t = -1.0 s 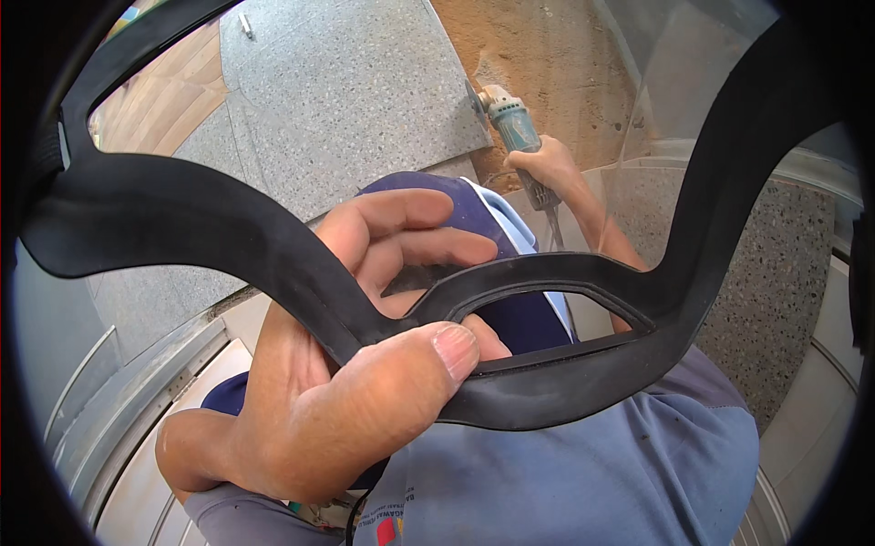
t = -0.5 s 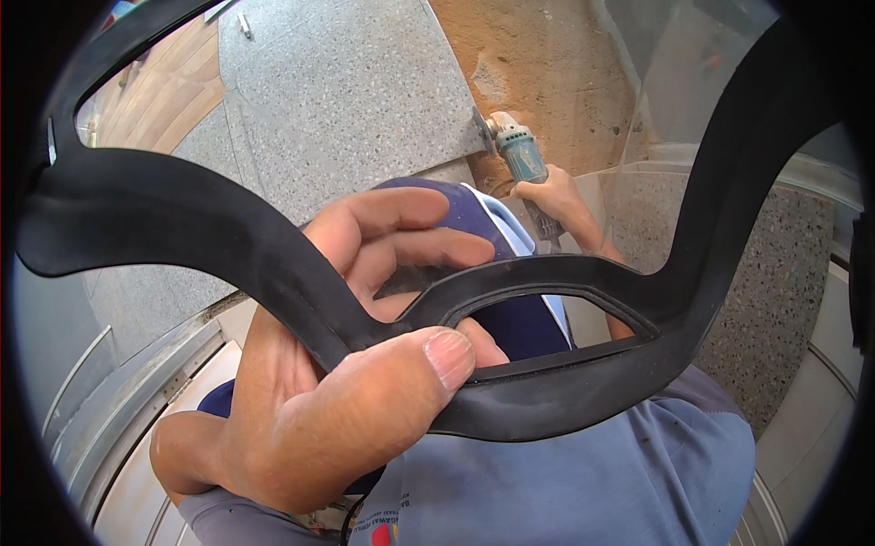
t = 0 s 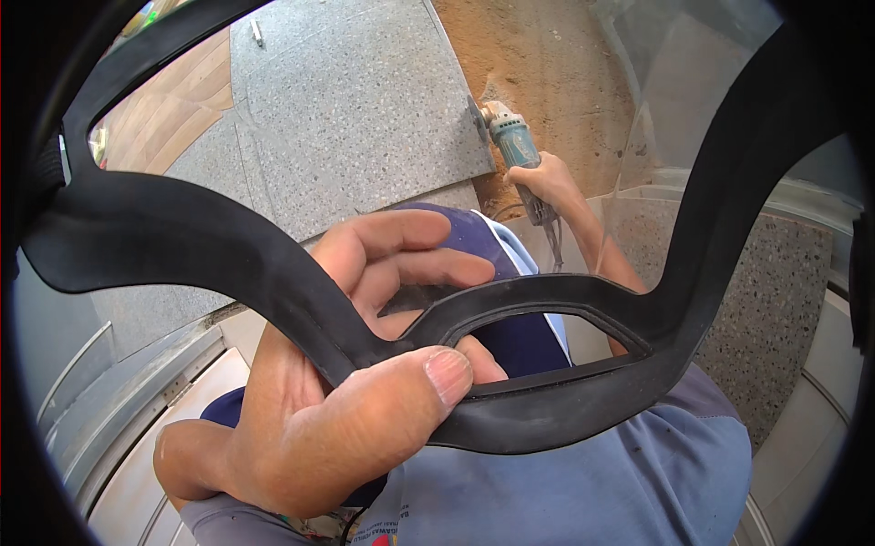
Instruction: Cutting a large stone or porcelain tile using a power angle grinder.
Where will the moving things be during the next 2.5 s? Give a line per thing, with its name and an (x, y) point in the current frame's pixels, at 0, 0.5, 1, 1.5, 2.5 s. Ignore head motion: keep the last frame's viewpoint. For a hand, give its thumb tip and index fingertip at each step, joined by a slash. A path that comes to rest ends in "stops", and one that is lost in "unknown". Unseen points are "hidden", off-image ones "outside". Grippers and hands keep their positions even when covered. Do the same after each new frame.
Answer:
teal angle grinder: (518, 152) (506, 116) (490, 80) (475, 48) (465, 32)
black-framed clear face shield: (437, 202) (431, 136) (419, 94) (402, 71) (365, 66)
left hand: (486, 360)/(413, 240) (470, 268)/(411, 205) (438, 205)/(408, 178) (404, 190)/(402, 160) (355, 169)/(383, 150)
right hand: (510, 176)/(522, 174) (495, 140)/(510, 141) (479, 99)/(495, 102) (461, 63)/(479, 70) (431, 13)/(444, 17)

